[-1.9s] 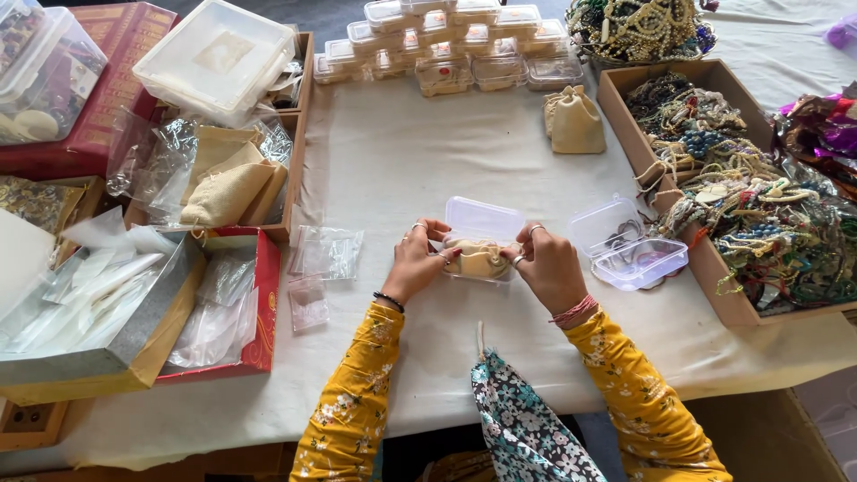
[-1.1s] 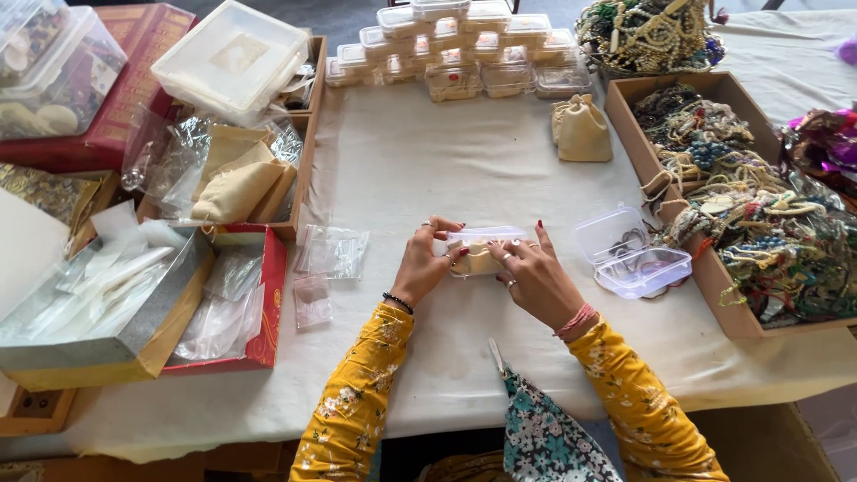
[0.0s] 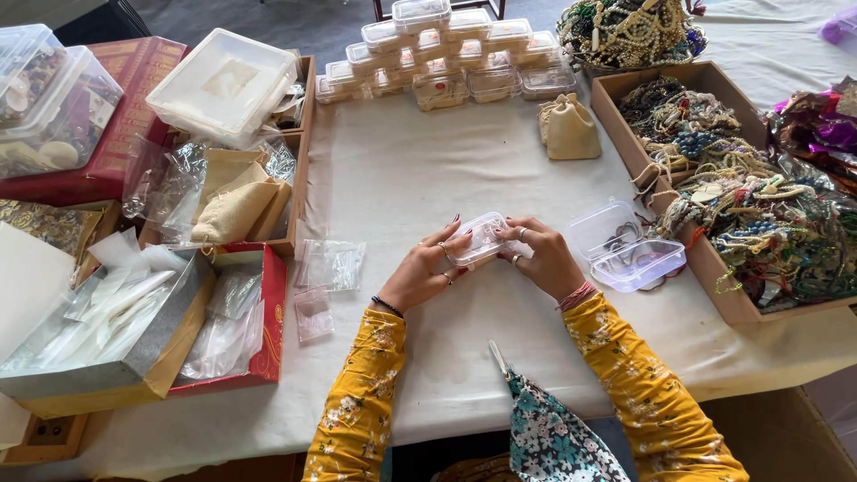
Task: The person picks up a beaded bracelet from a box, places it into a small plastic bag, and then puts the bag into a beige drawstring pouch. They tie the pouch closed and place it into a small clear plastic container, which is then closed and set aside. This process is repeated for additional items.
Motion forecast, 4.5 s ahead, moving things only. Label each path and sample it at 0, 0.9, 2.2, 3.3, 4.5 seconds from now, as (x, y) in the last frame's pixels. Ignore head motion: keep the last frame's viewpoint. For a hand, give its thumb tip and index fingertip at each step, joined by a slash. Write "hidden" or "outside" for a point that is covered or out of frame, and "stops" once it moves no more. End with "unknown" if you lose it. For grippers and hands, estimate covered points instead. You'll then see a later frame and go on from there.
small clear plastic container: (479, 241) (485, 235) (480, 253) (481, 257) (486, 264)
left hand: (461, 273)/(470, 236) (475, 266)/(471, 226) (477, 266)/(477, 240) (472, 256)/(476, 232) (470, 247)/(478, 238)

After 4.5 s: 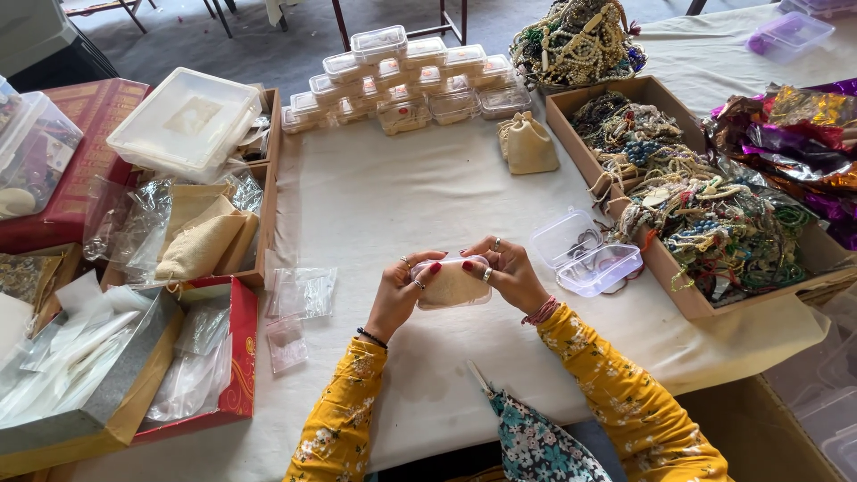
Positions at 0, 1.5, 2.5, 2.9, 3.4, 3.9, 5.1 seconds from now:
small clear plastic container: (453, 283) (446, 278) (431, 264) (423, 247) (364, 167) (338, 133) (353, 130)
beige drawstring pouch: (453, 285) (446, 282) (434, 270) hidden hidden hidden hidden
beige drawstring pouch: (529, 146) (529, 146) (529, 146) (529, 146) (529, 146) (529, 146) (492, 160)
left hand: (435, 268)/(443, 258) (436, 273)/(436, 250) (436, 282)/(430, 247) (437, 290)/(415, 238) (445, 284)/(417, 248) (439, 288)/(416, 253) (445, 286)/(414, 246)
right hand: (470, 265)/(466, 257) (464, 272)/(462, 255) (453, 276)/(448, 254) (450, 266)/(436, 251) (392, 186)/(381, 175) (358, 160)/(347, 138) (503, 175)/(501, 154)

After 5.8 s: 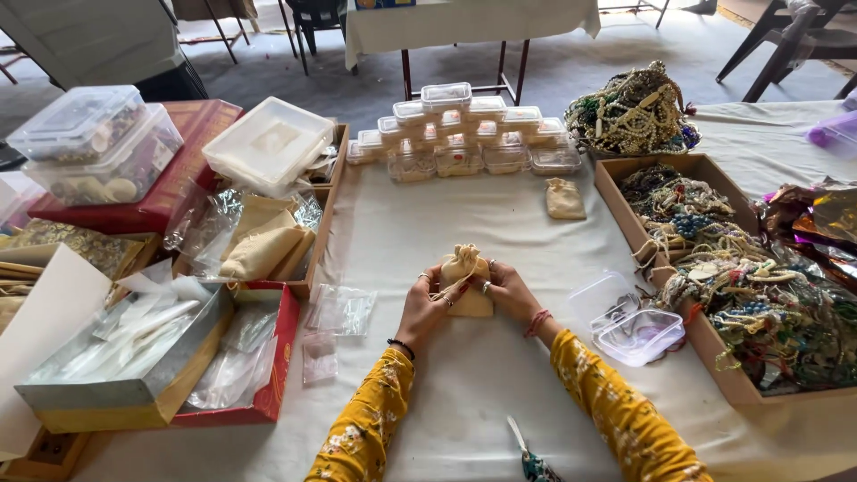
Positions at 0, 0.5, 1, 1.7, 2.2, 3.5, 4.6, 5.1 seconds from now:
beige drawstring pouch: (466, 281) (462, 286) (459, 283) (463, 284) (468, 292) (506, 269) (474, 287) (480, 287)
small clear lilac-tinted plastic container: (632, 328) (632, 328) (632, 328) (600, 347) (554, 298) (436, 263) (474, 260) (489, 269)
left hand: (461, 285)/(452, 267) (455, 270)/(451, 260) (454, 269)/(435, 251) (462, 280)/(442, 255) (468, 280)/(450, 255) (412, 262)/(407, 245) (477, 298)/(482, 283) (473, 311)/(462, 271)
right hand: (476, 277)/(467, 266) (476, 280)/(483, 272) (568, 305)/(573, 276) (585, 315)/(588, 291) (578, 272)/(570, 265) (533, 269)/(528, 234) (486, 286)/(485, 272) (503, 308)/(500, 288)

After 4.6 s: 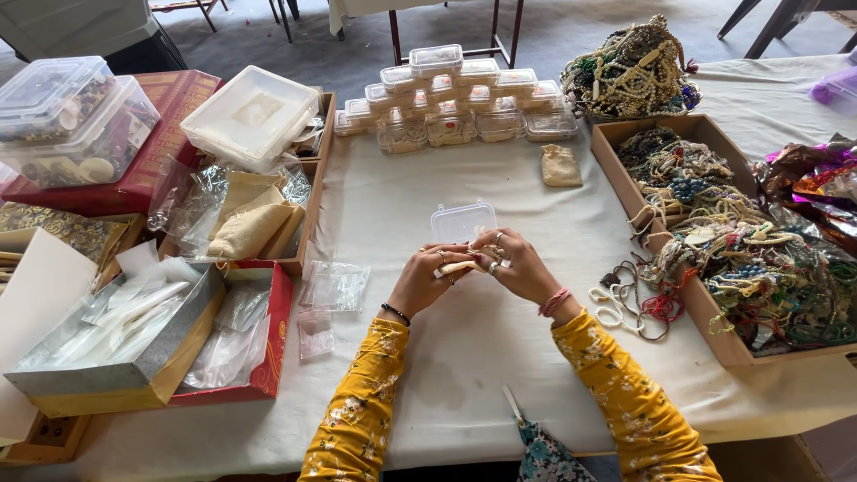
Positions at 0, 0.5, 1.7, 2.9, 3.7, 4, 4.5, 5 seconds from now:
beige drawstring pouch: (465, 261) (471, 261) (484, 262) (479, 267) (481, 264) (477, 264) (478, 266) (483, 267)
small clear lilac-tinted plastic container: (463, 233) (479, 242) (492, 245) (484, 253) stops
left hand: (468, 272)/(473, 256) (465, 285)/(451, 245) (470, 266)/(467, 259) (470, 269)/(455, 246) (473, 271)/(454, 248) (475, 273)/(454, 250) (471, 263)/(464, 254) (474, 262)/(460, 242)
right hand: (477, 260)/(476, 245) (494, 281)/(491, 261) (511, 274)/(508, 265) (503, 278)/(500, 270) (498, 273)/(511, 231) (500, 275)/(483, 240) (499, 272)/(480, 256) (491, 268)/(492, 254)

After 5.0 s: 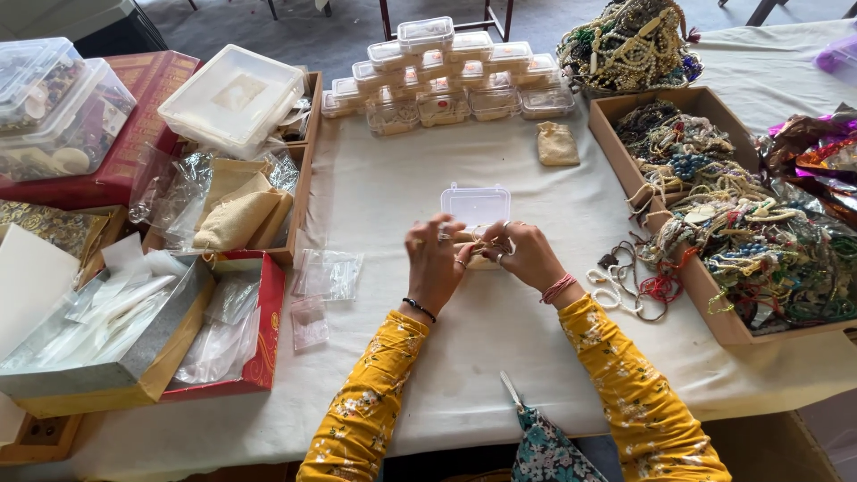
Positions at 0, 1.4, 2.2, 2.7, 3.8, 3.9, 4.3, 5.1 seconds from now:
beige drawstring pouch: (478, 252) (478, 256) (475, 251) (476, 250) (480, 250) (480, 253) (478, 264) (488, 268)
small clear lilac-tinted plastic container: (475, 233) (478, 247) (475, 248) (476, 246) (480, 250) (480, 254) (478, 263) (487, 267)
left hand: (469, 247)/(454, 227) (462, 259)/(461, 226) (456, 269)/(464, 236) (465, 266)/(459, 239) (474, 259)/(471, 237) (482, 266)/(477, 237) (486, 280)/(484, 242) (460, 265)/(480, 244)
right hand: (486, 253)/(487, 238) (505, 248)/(496, 234) (499, 273)/(484, 244) (505, 266)/(487, 242) (487, 265)/(484, 232) (484, 258)/(484, 237) (486, 256)/(483, 242) (487, 291)/(486, 248)

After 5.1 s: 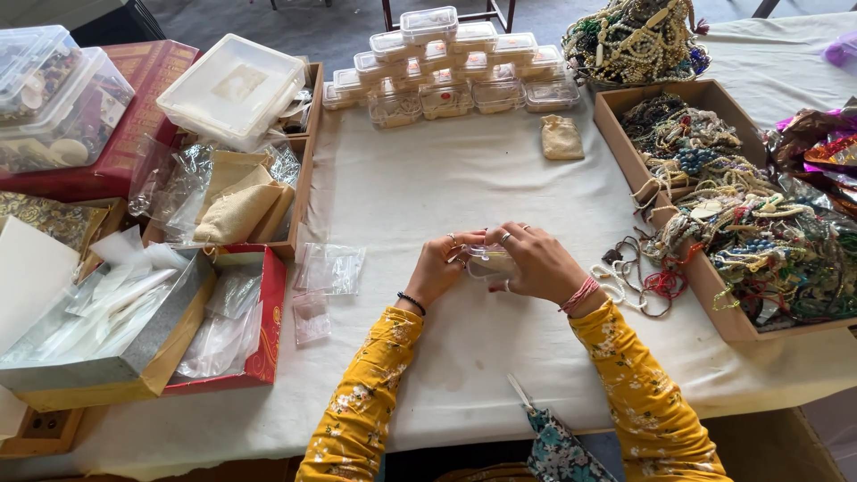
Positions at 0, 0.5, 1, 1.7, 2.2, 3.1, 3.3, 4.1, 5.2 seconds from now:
beige drawstring pouch: (491, 262) (502, 251) (496, 237) (487, 225) (490, 225) (488, 228) (490, 226) (490, 240) (487, 250)
small clear lilac-tinted plastic container: (491, 261) (502, 247) (496, 230) (487, 222) (490, 222) (488, 225) (490, 223) (490, 234) (487, 246)
left hand: (464, 259)/(484, 238) (478, 258)/(493, 237) (484, 253)/(485, 227) (477, 247)/(475, 220) (486, 255)/(481, 226) (470, 250)/(480, 226) (464, 242)/(480, 223) (474, 248)/(474, 225) (472, 244)/(471, 212)
right hand: (490, 285)/(491, 242) (521, 263)/(504, 233) (509, 237)/(536, 217) (509, 226)/(519, 222) (511, 221)/(513, 200) (510, 232)/(512, 222) (511, 229)/(507, 221) (505, 253)/(500, 225) (506, 245)/(503, 220)

